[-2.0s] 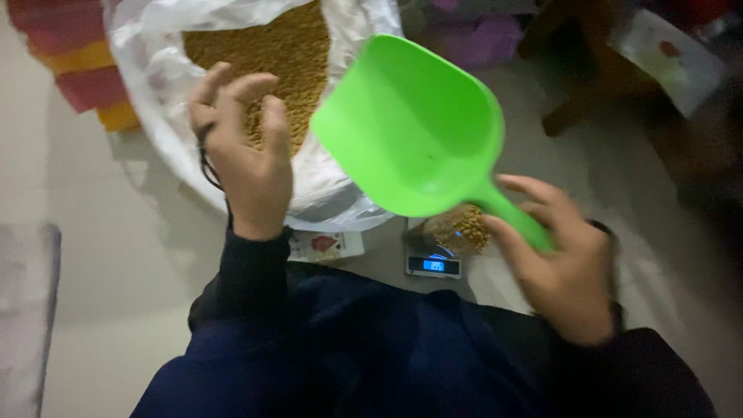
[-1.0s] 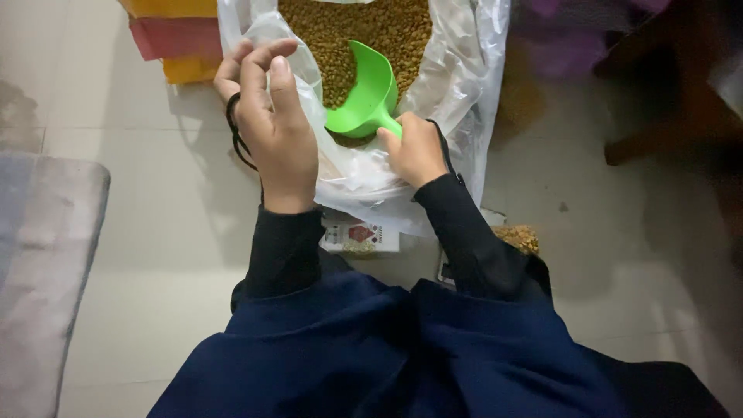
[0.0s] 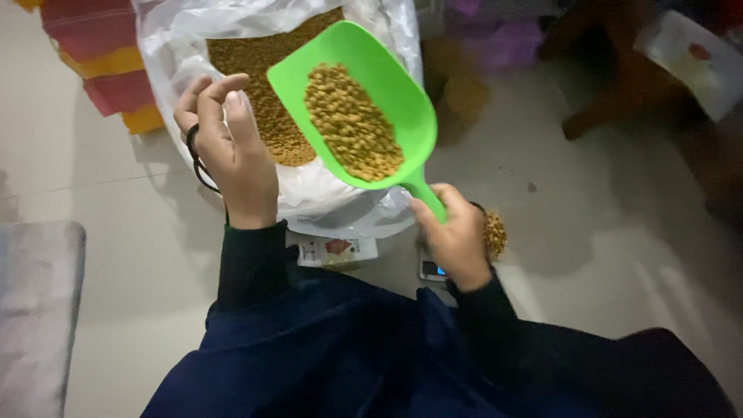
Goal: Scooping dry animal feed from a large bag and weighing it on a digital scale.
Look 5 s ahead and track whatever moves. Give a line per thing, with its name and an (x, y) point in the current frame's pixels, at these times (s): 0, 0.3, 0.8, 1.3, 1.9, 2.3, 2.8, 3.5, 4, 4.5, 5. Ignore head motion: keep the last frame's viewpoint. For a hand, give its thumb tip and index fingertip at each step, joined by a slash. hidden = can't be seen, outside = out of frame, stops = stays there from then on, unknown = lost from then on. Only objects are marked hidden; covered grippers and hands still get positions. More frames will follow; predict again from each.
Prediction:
green plastic scoop: (360, 114) (519, 183) (583, 275) (570, 277) (578, 273) (575, 273) (580, 267) (589, 271) (589, 271) (586, 269) (590, 263)
left hand: (231, 97)/(245, 84) (325, 122)/(321, 105) (453, 249)/(463, 223) (450, 270)/(461, 251) (453, 270)/(461, 248) (452, 263)/(458, 245) (449, 273)/(452, 251) (451, 265)/(456, 247) (452, 265)/(462, 244) (454, 263)/(459, 246) (455, 267)/(456, 254)
right hand: (412, 202)/(418, 197) (568, 280)/(575, 270) (654, 352)/(668, 343) (632, 346)/(644, 330) (637, 345)/(653, 334) (629, 347)/(648, 333) (635, 336)/(652, 326) (644, 346)/(663, 334) (638, 347)/(661, 332) (634, 341)/(658, 321) (641, 333)/(664, 315)

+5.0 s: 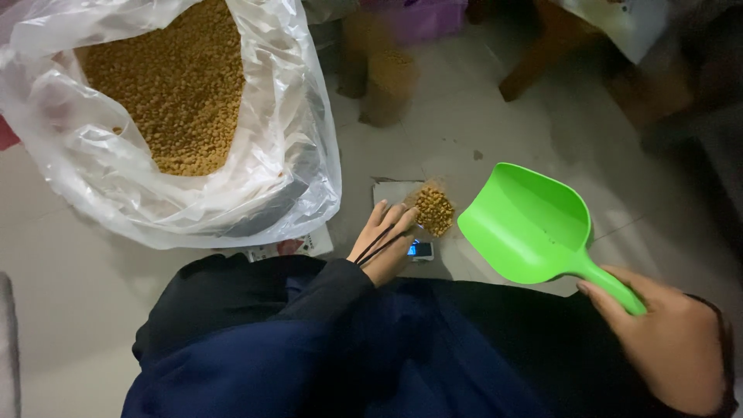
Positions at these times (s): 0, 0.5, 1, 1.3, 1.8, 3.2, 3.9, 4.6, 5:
green plastic scoop: (532, 228) (548, 161) (274, 89) (216, 134) (212, 113) (462, 154) (523, 231) stops
left hand: (407, 251)/(407, 237) (414, 260)/(416, 223) (258, 175)/(237, 150) (25, 150)/outside (19, 142)/(11, 116) (262, 125)/(231, 91) (400, 264)/(404, 245) (400, 265)/(404, 245) (395, 267)/(403, 245)
right hand: (583, 291)/(603, 269) (619, 260)/(633, 246) (340, 146)/(352, 116) (250, 161)/(272, 150) (233, 141)/(259, 140) (518, 234)/(528, 228) (578, 290)/(598, 278) (577, 297)/(601, 284) (579, 297)/(602, 284)

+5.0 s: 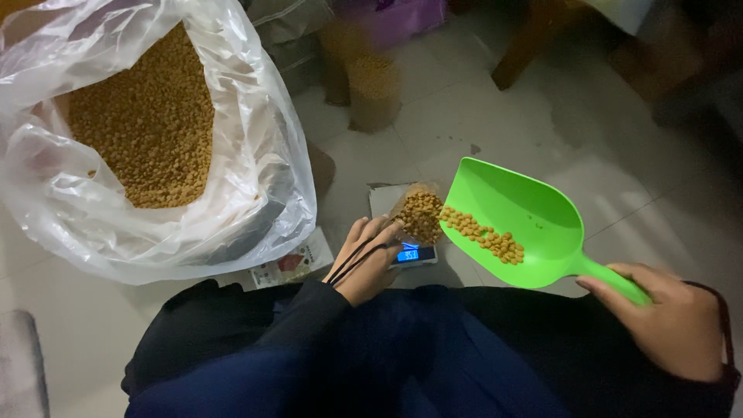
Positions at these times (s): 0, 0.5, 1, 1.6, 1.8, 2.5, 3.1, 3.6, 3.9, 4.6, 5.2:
green plastic scoop: (521, 226) (525, 227) (516, 226) (516, 227) (516, 228) (515, 223) (512, 221) (530, 220) (547, 180) (204, 178) (207, 142)
left hand: (394, 273)/(400, 250) (392, 269)/(404, 242) (394, 268)/(407, 239) (392, 270)/(406, 239) (394, 270)/(405, 239) (394, 269)/(407, 239) (395, 270)/(408, 242) (398, 271)/(408, 242) (399, 269)/(406, 241) (397, 254)/(399, 218) (389, 246)/(389, 221)
right hand: (586, 288)/(610, 271) (594, 290)/(615, 274) (579, 292)/(600, 273) (576, 284)/(600, 268) (577, 285)/(600, 270) (572, 286)/(597, 270) (559, 273)/(582, 254) (587, 283)/(616, 265) (623, 271)/(641, 256) (243, 214)/(263, 203) (239, 170)/(259, 163)

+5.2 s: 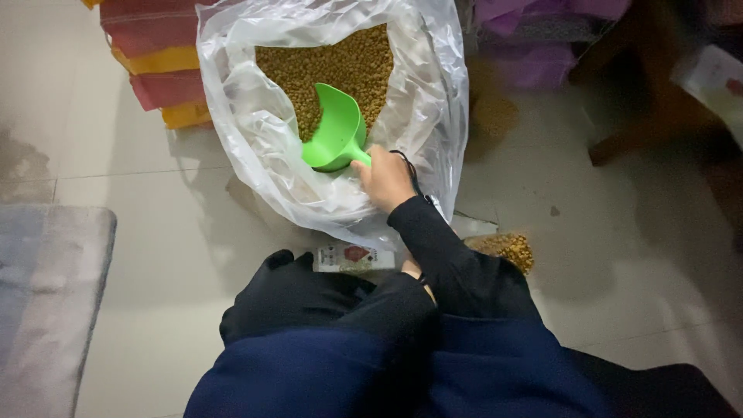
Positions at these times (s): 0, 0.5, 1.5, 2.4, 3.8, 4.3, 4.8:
green plastic scoop: (338, 132) (364, 113) (419, 156) (602, 292) (597, 302) (600, 301) (595, 297)
left hand: (455, 278)/(460, 254) (467, 280)/(470, 253) (458, 291)/(470, 255) (454, 299)/(479, 257) stops
right hand: (354, 165)/(372, 164) (408, 186)/(414, 178) (479, 242)/(484, 233) (663, 363)/(688, 367) (662, 371)/(689, 379) (662, 371)/(687, 379) (656, 366)/(684, 373)

